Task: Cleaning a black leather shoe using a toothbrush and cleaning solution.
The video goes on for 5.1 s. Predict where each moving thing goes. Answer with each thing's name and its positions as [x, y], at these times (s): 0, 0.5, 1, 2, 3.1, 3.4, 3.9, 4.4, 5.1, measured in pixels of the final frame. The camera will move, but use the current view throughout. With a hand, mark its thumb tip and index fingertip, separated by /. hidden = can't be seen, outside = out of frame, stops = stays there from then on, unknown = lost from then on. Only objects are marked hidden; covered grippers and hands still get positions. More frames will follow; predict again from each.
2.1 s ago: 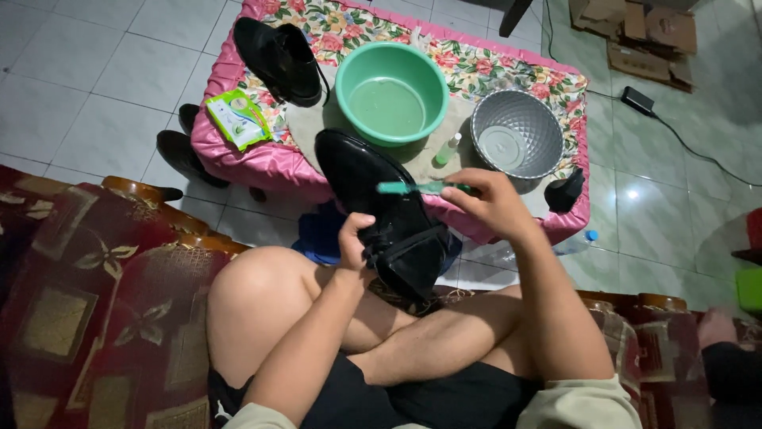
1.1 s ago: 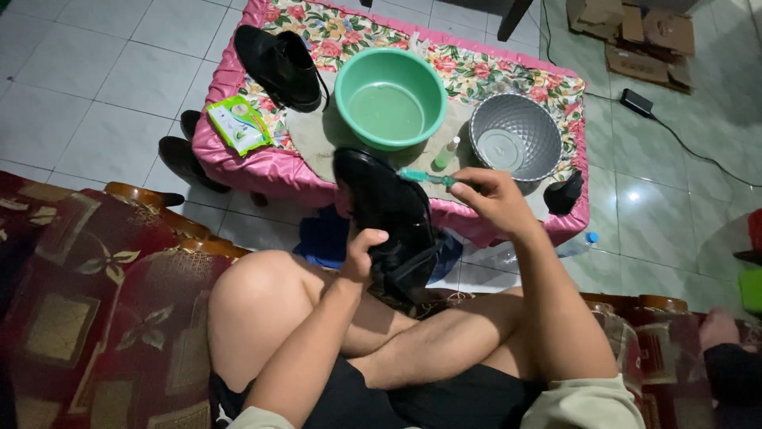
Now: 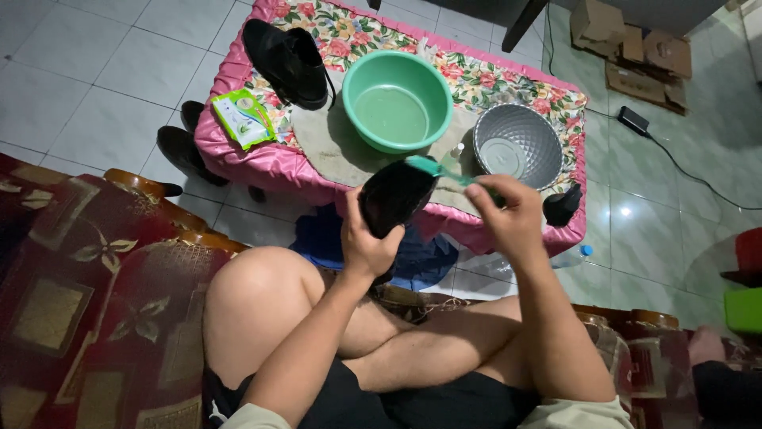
black leather shoe: [393, 205] [377, 193] [378, 193] [374, 203] [383, 199] [367, 229] [328, 272] [323, 302] [323, 281]
green toothbrush: [455, 178] [420, 186] [443, 161] [430, 180] [491, 149] [460, 218] [462, 329] [434, 317] [382, 313]
left hand: [397, 225]/[373, 189] [389, 217]/[355, 184] [388, 218]/[357, 186] [376, 213]/[359, 188] [380, 222]/[389, 204] [356, 237]/[369, 239] [329, 291]/[341, 293] [327, 315]/[337, 294] [338, 300]/[345, 278]
right hand: [465, 187]/[468, 187] [434, 192]/[434, 188] [455, 178]/[451, 179] [444, 183]/[446, 203] [470, 178]/[462, 180] [478, 234]/[455, 217] [493, 366]/[476, 355] [456, 351]/[450, 334] [398, 345]/[398, 330]

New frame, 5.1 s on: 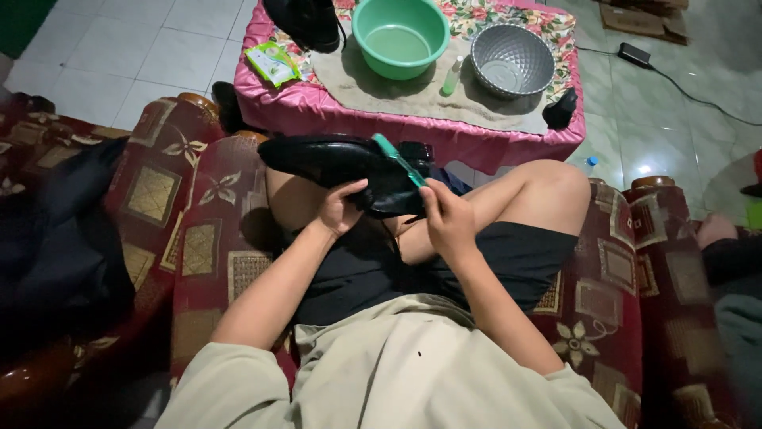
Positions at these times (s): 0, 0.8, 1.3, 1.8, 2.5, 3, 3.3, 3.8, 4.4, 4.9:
black leather shoe: [355, 169] [337, 168] [348, 179] [363, 202] [354, 197] [349, 197] [353, 202] [345, 208] [338, 203] [331, 201]
green toothbrush: [406, 166] [437, 165] [424, 175] [435, 168] [442, 201] [444, 178] [421, 211] [453, 147] [439, 161] [453, 152]
left hand: [368, 181]/[372, 169] [329, 172]/[356, 148] [343, 149]/[355, 151] [360, 174]/[354, 139] [347, 162]/[361, 155] [339, 171]/[352, 162] [351, 176]/[362, 169] [347, 174]/[360, 175] [351, 175]/[354, 172] [349, 164]/[351, 164]
right hand: [422, 189]/[420, 180] [452, 193]/[448, 185] [443, 201]/[431, 198] [458, 185]/[456, 176] [469, 204]/[458, 216] [474, 198]/[468, 193] [446, 221]/[443, 204] [476, 170]/[477, 161] [462, 181]/[464, 178] [471, 178]/[474, 170]

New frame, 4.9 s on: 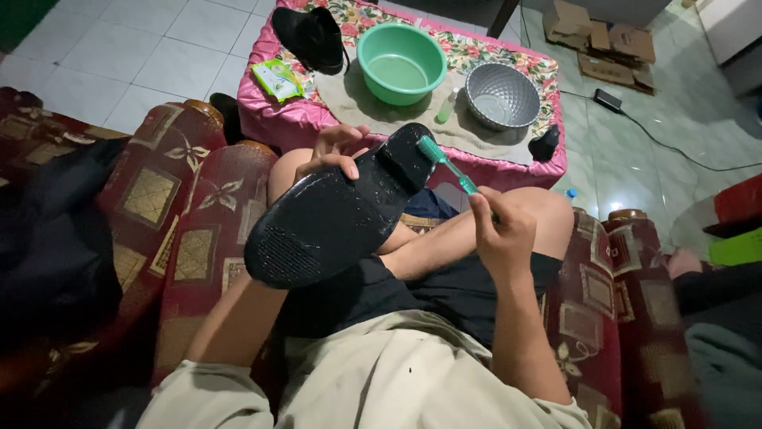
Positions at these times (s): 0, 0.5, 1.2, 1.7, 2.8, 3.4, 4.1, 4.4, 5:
black leather shoe: [342, 209] [355, 213] [361, 212] [346, 205] [356, 209] [343, 169] [340, 168] [345, 173] [330, 168]
green toothbrush: [455, 172] [406, 214] [412, 198] [406, 249] [435, 210] [440, 202] [434, 187] [418, 184] [447, 188]
left hand: [362, 175]/[364, 176] [368, 184]/[377, 180] [367, 178]/[375, 174] [357, 167]/[362, 172] [362, 174]/[374, 171] [349, 188]/[355, 150] [350, 180]/[351, 157] [371, 206]/[345, 145] [334, 179]/[323, 151]
right hand: [471, 197]/[473, 190] [434, 236]/[434, 220] [434, 223]/[434, 213] [425, 260]/[428, 260] [450, 217]/[439, 224] [460, 218]/[447, 213] [450, 203]/[439, 201] [437, 200]/[431, 194] [465, 204]/[449, 207]

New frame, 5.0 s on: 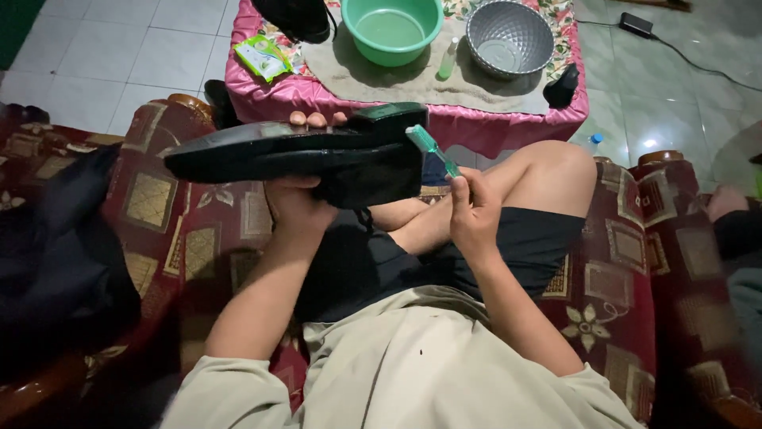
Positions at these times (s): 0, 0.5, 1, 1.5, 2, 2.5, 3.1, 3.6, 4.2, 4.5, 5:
black leather shoe: [310, 153] [309, 154] [309, 153] [320, 154] [312, 153] [310, 152] [318, 158] [309, 155] [318, 130] [295, 120] [297, 126]
green toothbrush: [441, 157] [426, 168] [454, 161] [455, 143] [450, 144] [450, 137] [402, 164] [392, 168] [395, 149] [424, 162] [378, 179]
left hand: [315, 164]/[300, 135] [317, 147]/[296, 125] [317, 154]/[314, 126] [323, 172]/[321, 148] [317, 170]/[301, 132] [315, 177]/[299, 133] [349, 188]/[319, 131] [328, 178]/[306, 141] [327, 182]/[335, 161] [315, 177]/[319, 161] [332, 175]/[326, 166]
right hand: [461, 173]/[445, 178] [448, 181]/[443, 171] [473, 168]/[460, 160] [470, 156]/[455, 161] [461, 154]/[446, 164] [460, 156]/[447, 164] [419, 167]/[416, 168] [414, 175]/[413, 176] [415, 162]/[415, 174] [448, 172]/[441, 197] [399, 197]/[401, 210]

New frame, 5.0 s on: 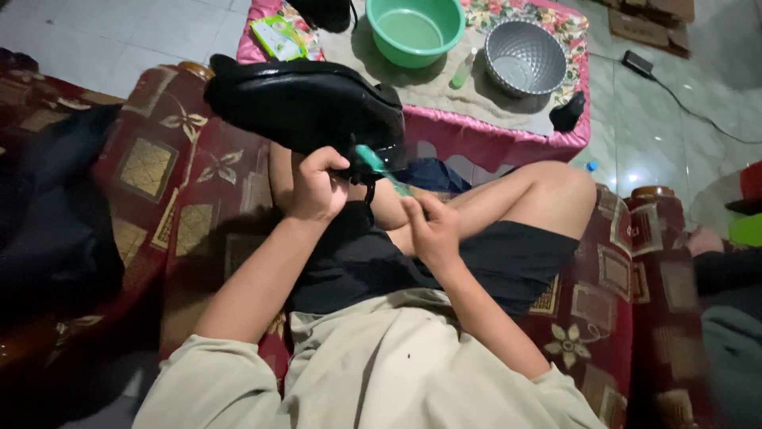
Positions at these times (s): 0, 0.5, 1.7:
black leather shoe: [312, 113] [304, 111] [340, 114]
green toothbrush: [389, 178] [413, 157] [426, 142]
left hand: [340, 168]/[335, 159] [334, 165]/[328, 153] [347, 132]/[351, 134]
right hand: [409, 199]/[409, 212] [428, 183]/[424, 200] [444, 161]/[442, 177]

